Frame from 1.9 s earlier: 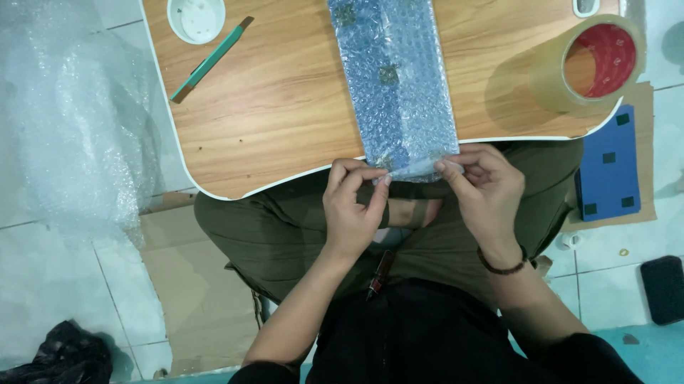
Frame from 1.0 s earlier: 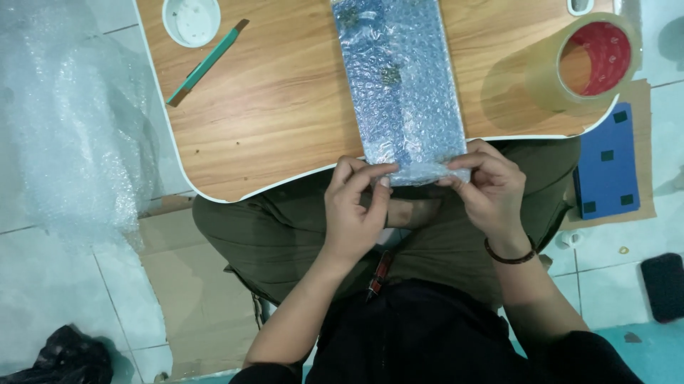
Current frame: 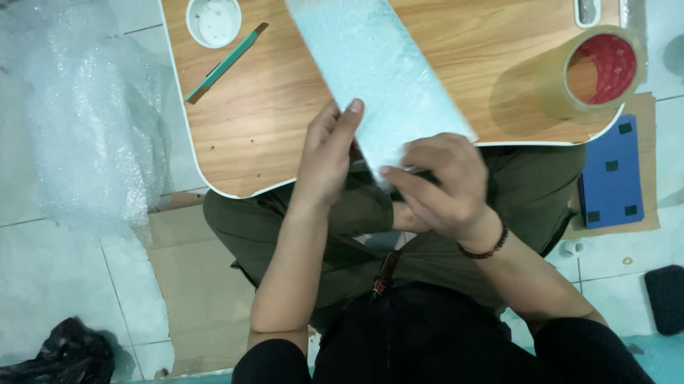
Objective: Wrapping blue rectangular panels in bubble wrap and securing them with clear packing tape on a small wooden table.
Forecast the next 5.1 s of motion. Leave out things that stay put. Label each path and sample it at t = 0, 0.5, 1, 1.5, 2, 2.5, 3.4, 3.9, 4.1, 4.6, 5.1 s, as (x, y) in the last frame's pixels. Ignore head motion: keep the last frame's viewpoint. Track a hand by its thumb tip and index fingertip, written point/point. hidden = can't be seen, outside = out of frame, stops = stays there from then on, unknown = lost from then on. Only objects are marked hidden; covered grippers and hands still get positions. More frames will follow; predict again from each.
bubble-wrapped blue panel: (374, 69) (389, 56) (384, 61) (384, 39) (393, 40) stops
roll of clear packing tape: (592, 71) (592, 71) (592, 71) (592, 71) (567, 80) (494, 130) (478, 136) (482, 147) (477, 152) (442, 213) (421, 219)
left hand: (348, 102)/(368, 105) (361, 79)/(364, 53) (366, 96)/(351, 60) (399, 130)/(383, 90) (475, 141)/(456, 78) (499, 185)/(487, 98) (460, 150)/(456, 132) (446, 149)/(454, 133) (443, 145)/(449, 140) (405, 183)/(422, 189) (404, 194)/(409, 190)
right hand: (398, 175)/(389, 171) (429, 132)/(459, 70) (411, 134)/(416, 109) (449, 139)/(462, 114) (554, 125)/(566, 112) (493, 169)/(500, 165) (478, 168)/(488, 164) (477, 179)/(483, 176) (466, 190)/(476, 183) (434, 249)/(441, 233) (423, 253)/(426, 235)

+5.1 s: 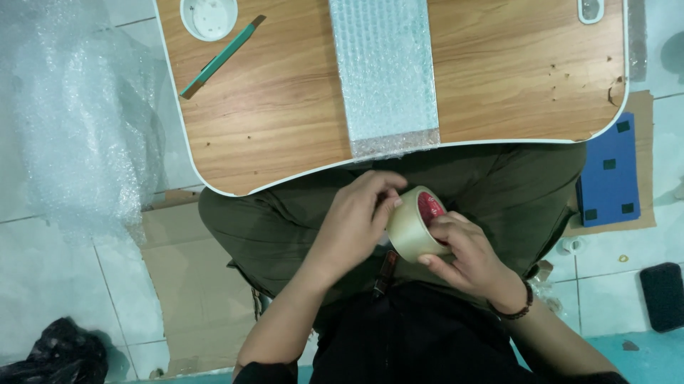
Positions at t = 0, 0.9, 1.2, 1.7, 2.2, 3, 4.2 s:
bubble-wrapped blue panel: (385, 49) (385, 49) (385, 49) (385, 49) (385, 49) (388, 46) (387, 64)
roll of clear packing tape: (417, 224) (412, 211) (411, 211) (408, 205) (407, 205) (405, 204) (401, 210)
left hand: (399, 199)/(404, 194) (398, 138)/(395, 144) (409, 124)/(398, 130) (412, 121)/(398, 122) (407, 120)/(394, 123) (398, 120)/(386, 83) (348, 158)/(392, 112)
right hand: (419, 258)/(422, 240) (397, 249)/(401, 223) (397, 231)/(394, 220) (398, 215)/(393, 204) (396, 210)/(389, 204) (397, 215)/(388, 197) (391, 231)/(389, 220)

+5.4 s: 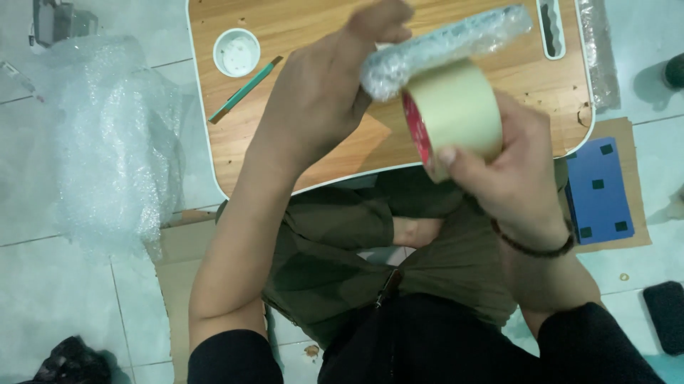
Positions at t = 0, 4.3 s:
bubble-wrapped blue panel: (433, 62) (374, 54)
roll of clear packing tape: (453, 117) (410, 15)
left hand: (389, 75)/(398, 9) outside
right hand: (442, 154)/(442, 109) (427, 25)/outside

